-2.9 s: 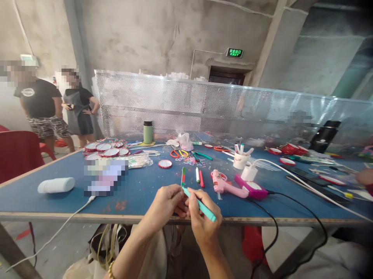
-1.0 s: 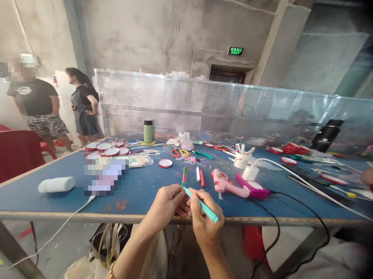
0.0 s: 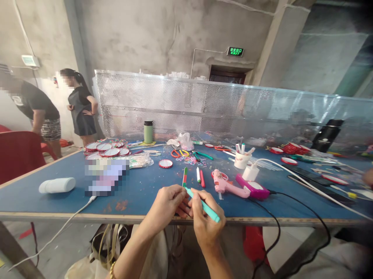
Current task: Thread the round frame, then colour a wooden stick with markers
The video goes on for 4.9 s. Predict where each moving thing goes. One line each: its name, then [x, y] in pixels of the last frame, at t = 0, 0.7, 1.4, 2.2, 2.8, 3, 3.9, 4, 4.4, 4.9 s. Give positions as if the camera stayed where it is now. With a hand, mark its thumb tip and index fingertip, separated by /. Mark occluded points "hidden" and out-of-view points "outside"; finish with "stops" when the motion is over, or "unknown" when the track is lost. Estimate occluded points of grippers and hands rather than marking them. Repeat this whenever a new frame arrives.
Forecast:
teal marker: [202, 204] [208, 204] [206, 200] [205, 189] [204, 187] [204, 189] [200, 198] stops
wooden stick with red and green bands: [185, 178] [185, 179] [182, 179] [177, 176] [180, 176] stops
left hand: [192, 190]/[188, 202] [191, 191]/[190, 201] [192, 191]/[188, 195] [187, 189]/[185, 192] [187, 188]/[185, 194] [187, 188]/[184, 195] [190, 192]/[187, 199] stops
right hand: [197, 195]/[191, 194] [203, 194]/[196, 193] [202, 192]/[195, 191] [199, 180]/[193, 181] [197, 178]/[192, 180] [196, 180]/[192, 181] [194, 190]/[188, 190] stops

